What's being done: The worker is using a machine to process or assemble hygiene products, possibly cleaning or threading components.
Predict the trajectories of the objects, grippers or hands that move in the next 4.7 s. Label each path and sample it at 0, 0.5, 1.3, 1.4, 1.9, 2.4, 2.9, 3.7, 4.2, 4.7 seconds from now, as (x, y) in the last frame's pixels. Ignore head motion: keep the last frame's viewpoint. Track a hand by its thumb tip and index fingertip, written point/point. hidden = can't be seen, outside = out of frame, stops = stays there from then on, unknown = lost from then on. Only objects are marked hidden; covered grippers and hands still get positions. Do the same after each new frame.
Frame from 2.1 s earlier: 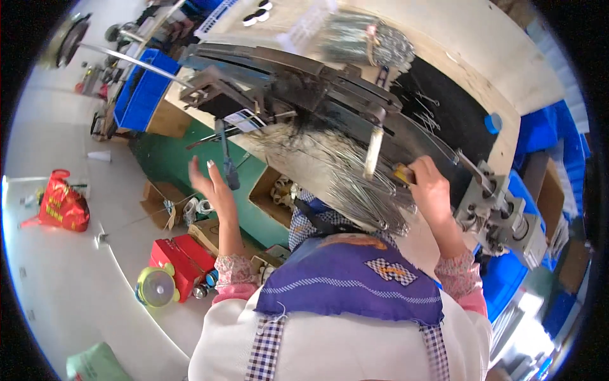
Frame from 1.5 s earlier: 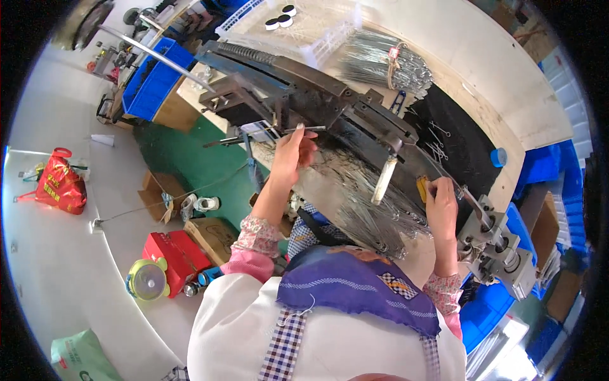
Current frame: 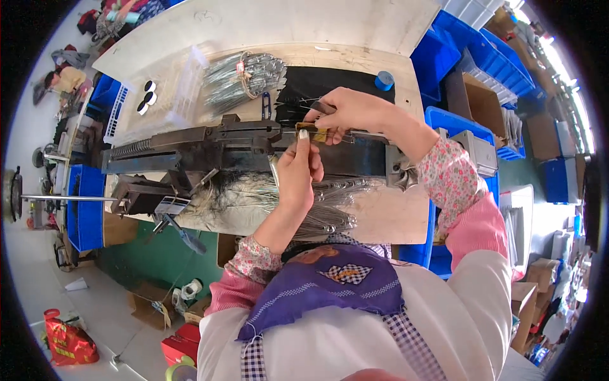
yellow bristle holder: (312, 132) (296, 132) (303, 131) (300, 133) (298, 134) (296, 135) (302, 138) (325, 152) stops
small grey metal plate: (323, 108) (314, 126) (307, 124) (299, 127) (303, 125) (303, 126) hidden hidden (371, 193) (326, 141)
blue-handled lever: (190, 240) (190, 240) (190, 240) (190, 240) (190, 240) (190, 240) (190, 240) (157, 263) (181, 248) (181, 248)
twisted wire brush: (335, 134) (335, 134) (335, 134) (335, 134) (335, 134) (335, 134) (335, 134) (335, 134) (335, 134) (306, 136)
looped wire brush stem: hidden hidden hidden hidden hidden hidden hidden (331, 189) (332, 207) (298, 158)
left hand: (299, 136)/(319, 145) (268, 130)/(319, 126) (264, 132)/(307, 127) (264, 134)/(308, 129) unknown
right hand: (319, 124)/(314, 126) (337, 133)/(318, 110) (322, 126)/(316, 123) (319, 130)/(310, 128) (317, 126)/(312, 123) (321, 137)/(321, 126) (331, 164)/(326, 150) (362, 185)/(363, 179) (350, 188)/(344, 178) (342, 139)/(338, 133)

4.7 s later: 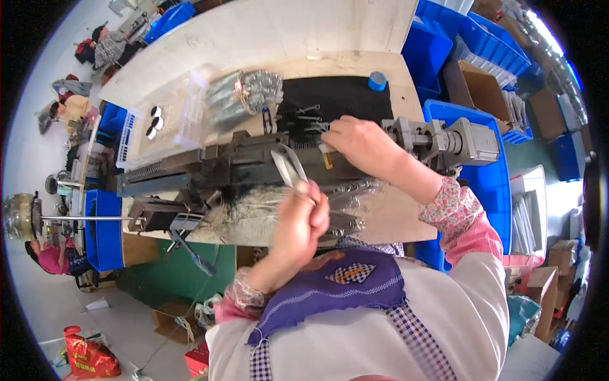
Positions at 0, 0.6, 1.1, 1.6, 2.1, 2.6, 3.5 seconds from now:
silver clamp lever: (284, 167) (284, 167) (255, 173) (234, 179) (279, 186) stops
looped wire brush stem: (295, 167) (343, 158) (304, 141) (288, 137) (297, 140) (297, 140) (315, 143)
left hand: (298, 181)/(309, 193) (336, 169)/(335, 171) (292, 151)/(293, 145) (229, 166)/(249, 175) (277, 197)/(280, 198) (214, 205)/(229, 206) (323, 154)/(332, 171)
right hand: (342, 144)/(338, 139) (333, 125)/(336, 113) (318, 146)/(317, 139) (302, 141)/(295, 138) (324, 177)/(325, 169) (321, 166)/(331, 147) (334, 161)/(337, 154)

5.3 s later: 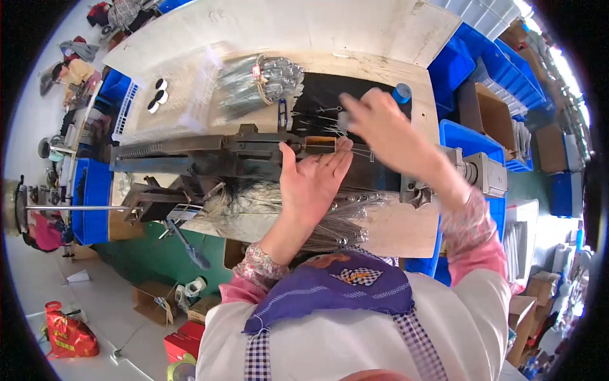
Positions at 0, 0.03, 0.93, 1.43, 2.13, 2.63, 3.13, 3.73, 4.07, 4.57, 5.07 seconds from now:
yellow bristle holder: (320, 144) (317, 143) (323, 146) (320, 144) (322, 143) (338, 173) stops
small grey metal plate: (344, 122) (334, 136) (318, 134) (321, 135) hidden hidden hidden hidden (352, 164) (345, 150) hidden
looped wire brush stem: (346, 148) (346, 148) (346, 148) (346, 148) (346, 148) (346, 148) (346, 148) (344, 143) (332, 147) (320, 134) hidden
looped wire brush stem: hidden hidden hidden hidden hidden hidden (354, 207) (294, 195) (310, 180) (217, 214) hidden
left hand: (279, 143)/(337, 142) (280, 143)/(337, 142) (273, 149)/(325, 141) (270, 147)/(319, 139) (287, 140)/(315, 139) (277, 235)/(272, 215) (195, 252)/(168, 252) (293, 201)/(303, 201) (321, 193)/(330, 206) (239, 220)/(252, 224) (360, 184)/(348, 186)
right hand: (363, 132)/(350, 118) (353, 142)/(341, 130) (331, 138)/(332, 135) (334, 133)/(332, 127) (341, 154)/(340, 136) (341, 210)/(344, 206) (375, 205)/(379, 199) (384, 153)/(377, 142) (363, 162)/(356, 156) (356, 151)/(350, 143) (419, 73)/(412, 64)

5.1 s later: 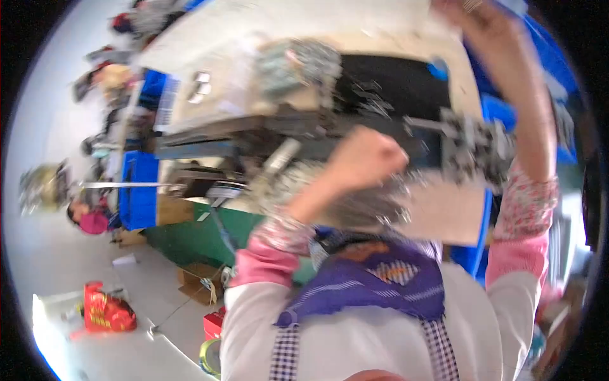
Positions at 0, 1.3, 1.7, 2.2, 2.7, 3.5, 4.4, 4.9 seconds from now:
yellow bristle holder: (381, 153) (381, 153) (381, 153) (385, 154) (392, 153) (409, 202) (375, 126) (370, 124)
small grey metal plate: hidden (355, 125) hidden hidden hidden hidden (378, 103) (375, 109)
silver clamp lever: (281, 157) (289, 152) (342, 158) (342, 166) stops
looped wire brush stem: hidden (349, 122) (354, 120) (387, 124) (387, 124) (375, 128) (394, 129) (394, 129)
left hand: (401, 162)/(390, 166) (281, 137)/(312, 151) (354, 170)/(338, 153) (260, 213)/(239, 210) (258, 172)/(270, 175) (384, 129)/(392, 143) (351, 120)/(392, 124) (331, 126)/(384, 118)
right hand: (449, 48)/(441, 39) (360, 126)/(356, 121) (365, 120)/(358, 117) (392, 151)/(393, 142) (402, 152)/(400, 145) (420, 198)/(422, 194) (376, 115)/(368, 112) (391, 116)/(379, 107)

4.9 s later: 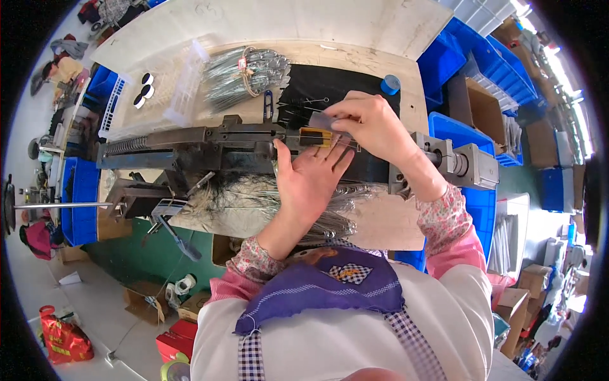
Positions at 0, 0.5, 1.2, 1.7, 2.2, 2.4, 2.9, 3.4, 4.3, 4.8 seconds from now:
yellow bristle holder: (316, 138) (307, 137) (310, 135) (300, 137) (315, 144) (338, 178) stops
small grey metal plate: (322, 121) (306, 134) (311, 128) (308, 131) (324, 171) (329, 183) (338, 208) (398, 206) (474, 182) (344, 147)
blue-handled lever: (187, 248) (187, 248) (187, 248) (187, 248) (187, 248) (187, 248) (157, 261) (161, 270) stops
looped wire brush stem: (338, 140) (338, 140) (338, 140) (338, 140) (338, 140) (338, 140) (338, 140) (338, 140) (338, 140) (324, 127)
looped wire brush stem: hidden hidden hidden hidden hidden hidden hidden (367, 211) (326, 196) (308, 190)
left hand: (274, 140)/(331, 130) (266, 139)/(318, 134) (263, 142)/(313, 131) (257, 148)/(306, 137) (284, 139)/(307, 140) (308, 162)/(317, 158) (171, 265)/(143, 262) (350, 234)/(348, 201) (466, 261)/(469, 252) (302, 188)/(308, 193)
right hand: (338, 128)/(326, 119) (325, 142)/(314, 141) (326, 133)/(314, 131) (324, 146)/(324, 133) (343, 181)/(341, 166) (333, 204)/(332, 198) (333, 213)/(336, 205) (381, 200)/(387, 197) (436, 177)/(427, 173) (360, 151)/(353, 144)

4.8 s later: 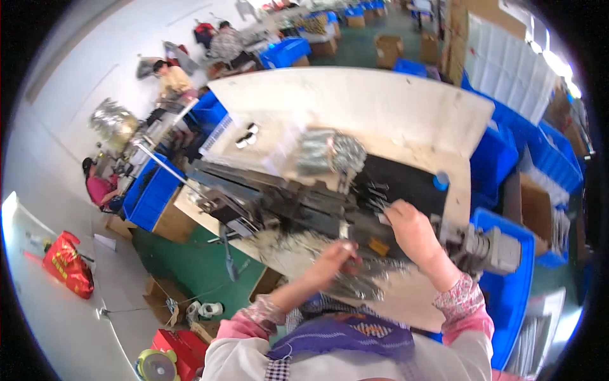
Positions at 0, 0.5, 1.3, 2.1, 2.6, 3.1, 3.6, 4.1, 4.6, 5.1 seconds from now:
yellow bristle holder: (379, 247) (379, 247) (379, 247) (379, 247) (379, 247) (372, 239) (379, 245) (371, 234) (383, 263) (396, 206)
silver clamp lever: (344, 233) (344, 233) (344, 233) (296, 210) (341, 229) (333, 234) stops
looped wire brush stem: (373, 201) (360, 214) hidden hidden hidden hidden hidden hidden hidden hidden
looped wire brush stem: (350, 250) (265, 219) (370, 204) (353, 204) (357, 201) (369, 208) stops
left hand: (346, 247)/(350, 252) (273, 230)/(274, 246) (358, 210)/(360, 206) (305, 201)/(328, 207) (356, 238)/(345, 226) (235, 257)/(224, 252) (261, 224)/(274, 230) (265, 220)/(273, 224) (384, 215)/(386, 226) (388, 216)/(389, 227)
right hand: (396, 223)/(391, 217) (390, 224)/(385, 222) (377, 212)/(381, 207) (365, 211)/(358, 206) (368, 210)/(360, 205) (377, 243)/(379, 231) (376, 239)/(385, 235) (374, 230)/(382, 225) (385, 259)/(389, 253) (400, 197)/(406, 193)

